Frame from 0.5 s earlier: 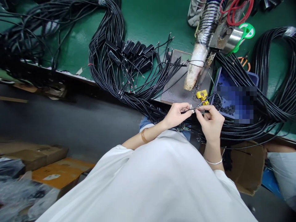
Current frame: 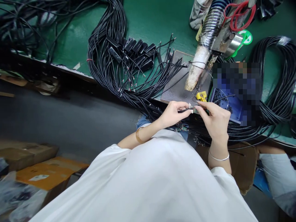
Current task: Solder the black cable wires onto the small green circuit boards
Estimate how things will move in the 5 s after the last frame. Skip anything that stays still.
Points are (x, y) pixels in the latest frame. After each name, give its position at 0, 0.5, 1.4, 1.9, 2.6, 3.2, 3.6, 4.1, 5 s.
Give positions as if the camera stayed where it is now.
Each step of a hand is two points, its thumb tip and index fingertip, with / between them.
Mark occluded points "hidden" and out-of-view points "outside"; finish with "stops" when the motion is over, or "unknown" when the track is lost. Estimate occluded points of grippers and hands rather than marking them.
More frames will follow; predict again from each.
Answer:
small green circuit board with black lead: (194, 109) (195, 104) (197, 99) (196, 100) (195, 101) (195, 103) (195, 100) (197, 99) hidden
black cable with stripped end: (183, 110) (182, 103) (185, 98) (184, 98) (184, 100) (184, 103) (184, 100) (185, 98) (172, 116)
left hand: (194, 111)/(191, 113) (192, 104)/(188, 108) (194, 98)/(193, 101) (194, 99)/(191, 103) (192, 101)/(190, 104) (192, 104)/(190, 105) (192, 101)/(191, 103) (193, 99)/(191, 102) (180, 118)/(181, 117)
right hand: (198, 107)/(197, 102) (206, 111)/(207, 109) (200, 106)/(199, 105) (198, 106)/(197, 106) (198, 108)/(197, 109) (197, 107)/(197, 108) (197, 106)/(196, 106) (199, 104)/(197, 104) (220, 122)/(217, 121)

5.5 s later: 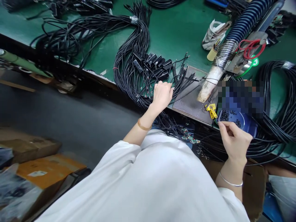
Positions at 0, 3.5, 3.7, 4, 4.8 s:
black cable with stripped end: (169, 85) (194, 124) (194, 117) stops
left hand: (174, 88)/(173, 88) (201, 125)/(200, 128) (204, 120)/(200, 125) stops

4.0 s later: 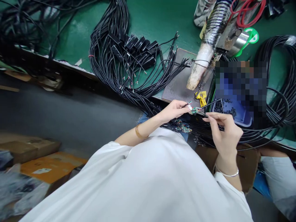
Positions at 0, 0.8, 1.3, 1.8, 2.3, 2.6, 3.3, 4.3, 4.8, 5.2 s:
small green circuit board with black lead: (194, 111) (193, 111) (192, 110) (192, 112) (203, 108) (199, 106) (196, 100) (200, 96) stops
black cable with stripped end: (185, 105) (183, 105) (182, 104) (183, 105) (185, 105) (184, 102) (184, 98) stops
left hand: (195, 110)/(190, 114) (195, 109)/(188, 113) (193, 108)/(187, 112) (192, 110)/(186, 113) (190, 106)/(192, 109) (193, 107)/(190, 111) (194, 101)/(187, 105) (194, 98)/(186, 103) (193, 98)/(187, 103) (191, 99)/(185, 104)
right hand: (210, 119)/(209, 117) (210, 121)/(202, 114) (203, 124)/(198, 121) (195, 119)/(194, 118) (208, 113)/(208, 113) (202, 112)/(204, 112) (199, 108)/(200, 109) (199, 105)/(200, 107) stops

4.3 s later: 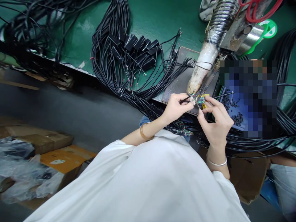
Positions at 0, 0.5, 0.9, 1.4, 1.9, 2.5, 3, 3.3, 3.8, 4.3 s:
black cable with stripped end: (185, 99) (185, 100) (185, 101) (184, 101) (186, 102) (185, 102) (185, 101) (185, 101) (185, 102) (182, 107)
left hand: (194, 103)/(186, 108) (193, 102)/(186, 108) (192, 103)/(185, 109) (191, 105)/(187, 110) (196, 103)/(194, 108) (195, 103)/(192, 108) (195, 102)/(192, 108) (196, 102)/(192, 107) (195, 104)/(190, 110) (195, 107)/(191, 113)

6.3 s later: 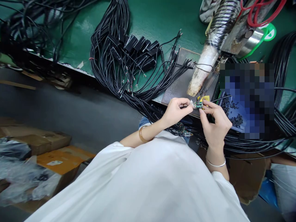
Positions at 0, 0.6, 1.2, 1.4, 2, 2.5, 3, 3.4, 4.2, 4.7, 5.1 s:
small green circuit board with black lead: (198, 105) (198, 108) (200, 104) (199, 104) (199, 104) (200, 104) (199, 106) (197, 120) (195, 128) (199, 119) (196, 116)
black cable with stripped end: (184, 106) (185, 106) (186, 103) (186, 104) (186, 104) (187, 104) (186, 106) (181, 119) hidden hidden hidden
black cable with stripped end: hidden hidden hidden hidden hidden hidden hidden hidden (133, 52) (181, 112) (183, 114)
left hand: (193, 106)/(188, 112) (193, 108)/(187, 112) (194, 104)/(190, 109) (193, 105)/(188, 110) (193, 106)/(187, 110) (194, 105)/(190, 110) (194, 109)/(190, 113) (193, 120)/(187, 124) (130, 52)/(140, 54) (190, 113)/(190, 116) (191, 115)/(191, 117)
right hand: (201, 111)/(201, 113) (200, 115)/(201, 113) (199, 111)/(200, 110) (199, 112)/(200, 113) (198, 112)/(199, 113) (199, 110)/(199, 112) (200, 113)/(201, 113) (201, 121)/(202, 119) (198, 128)/(199, 129) (203, 115)/(205, 117) (201, 112)/(203, 114)

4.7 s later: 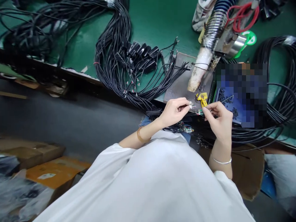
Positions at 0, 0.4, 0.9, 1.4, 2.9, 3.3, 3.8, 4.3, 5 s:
small green circuit board with black lead: (200, 112) (197, 109) (198, 107) (197, 103) (200, 100) stops
black cable with stripped end: (184, 107) (185, 109) (187, 107) (186, 103) (188, 100) stops
left hand: (192, 107)/(191, 110) (193, 109)/(193, 111) (194, 108)/(192, 110) (194, 104)/(191, 107) (196, 101)/(195, 103) (196, 100)/(195, 105) stops
right hand: (203, 108)/(205, 110) (202, 106)/(203, 108) (217, 108)/(216, 103) (199, 110)/(200, 110) (200, 107)/(201, 109) (200, 106)/(201, 108) (200, 107)/(202, 110) (200, 106)/(201, 109) (199, 107)/(200, 108)

